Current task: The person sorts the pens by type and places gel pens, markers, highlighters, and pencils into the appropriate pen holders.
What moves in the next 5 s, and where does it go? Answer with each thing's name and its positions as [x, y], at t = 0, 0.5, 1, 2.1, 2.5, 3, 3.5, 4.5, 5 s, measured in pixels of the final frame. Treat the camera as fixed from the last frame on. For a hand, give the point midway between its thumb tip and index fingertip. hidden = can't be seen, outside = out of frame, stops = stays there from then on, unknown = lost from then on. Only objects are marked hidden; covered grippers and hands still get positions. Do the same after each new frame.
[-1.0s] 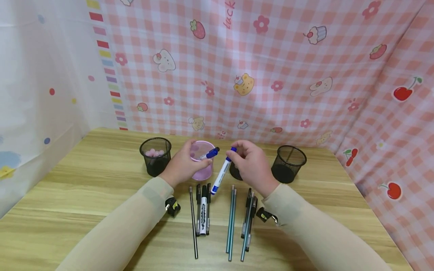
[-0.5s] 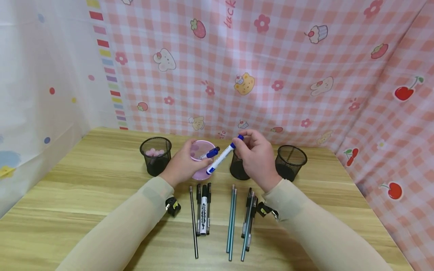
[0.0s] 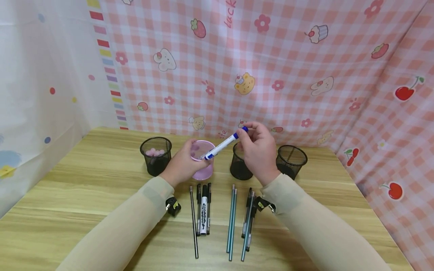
white marker with blue cap: [226, 143] [226, 143] [221, 147] [211, 154] stops
right hand: [237, 128] [236, 130] [231, 136] [224, 144] [221, 146] [218, 149] [217, 151] [212, 166] [204, 183]

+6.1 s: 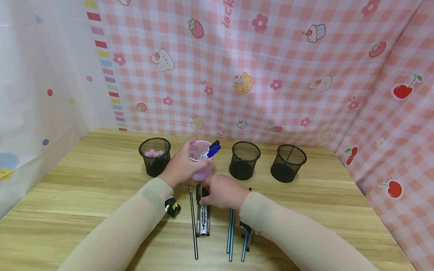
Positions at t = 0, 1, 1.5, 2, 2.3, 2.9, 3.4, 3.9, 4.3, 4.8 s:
white marker with black cap: [203, 212] [209, 214] [211, 217] [211, 219] [211, 220] [213, 216] [213, 201] [215, 167] [220, 149] [220, 145]
black gel pen: [208, 213] [213, 214] [217, 215] [217, 215] [218, 217] [221, 215] stops
right hand: [201, 194] [205, 197] [209, 201] [207, 200] [208, 202] [209, 196] [213, 175] [226, 147] [236, 136] [234, 136]

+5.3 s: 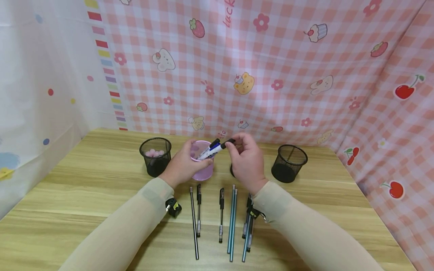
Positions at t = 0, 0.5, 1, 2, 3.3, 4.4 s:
white marker with black cap: [215, 150] [210, 153] [207, 154] stops
right hand: [227, 140] [225, 143] [220, 146] [216, 148] [213, 153] [239, 148]

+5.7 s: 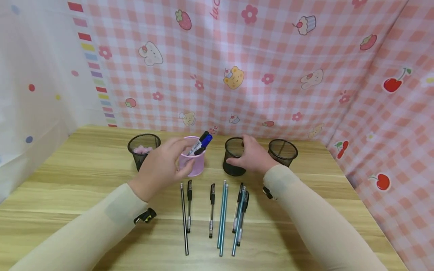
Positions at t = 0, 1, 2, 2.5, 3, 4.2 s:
black pencil: [184, 219] [184, 219] [174, 224] [172, 224] [168, 216] [196, 148]
left hand: [194, 151] [183, 187] [180, 188] [180, 187] [180, 178] [173, 130]

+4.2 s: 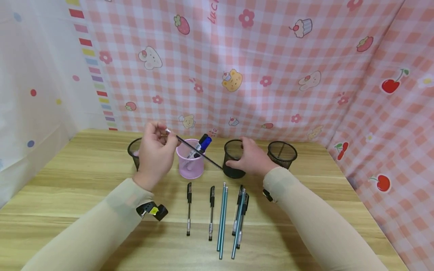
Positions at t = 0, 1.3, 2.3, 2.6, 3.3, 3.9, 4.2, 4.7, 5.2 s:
black pencil: [195, 150] [222, 150] [230, 153] stops
left hand: [172, 132] [204, 140] [204, 149] [212, 164] [224, 193] [225, 190] [223, 190] [219, 190] [219, 190]

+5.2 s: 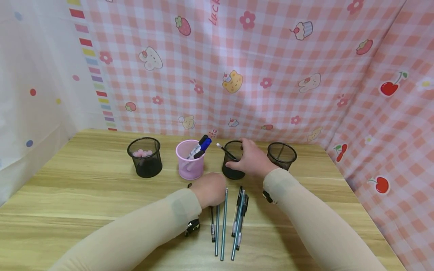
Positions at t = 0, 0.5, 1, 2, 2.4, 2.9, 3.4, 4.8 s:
teal pencil: [218, 221] [217, 223] [217, 223] [212, 220] [215, 210] [216, 184] [213, 159] [213, 143]
left hand: [219, 191] [219, 192] [220, 192] [225, 185] [225, 175] [214, 152] [200, 135] [193, 130]

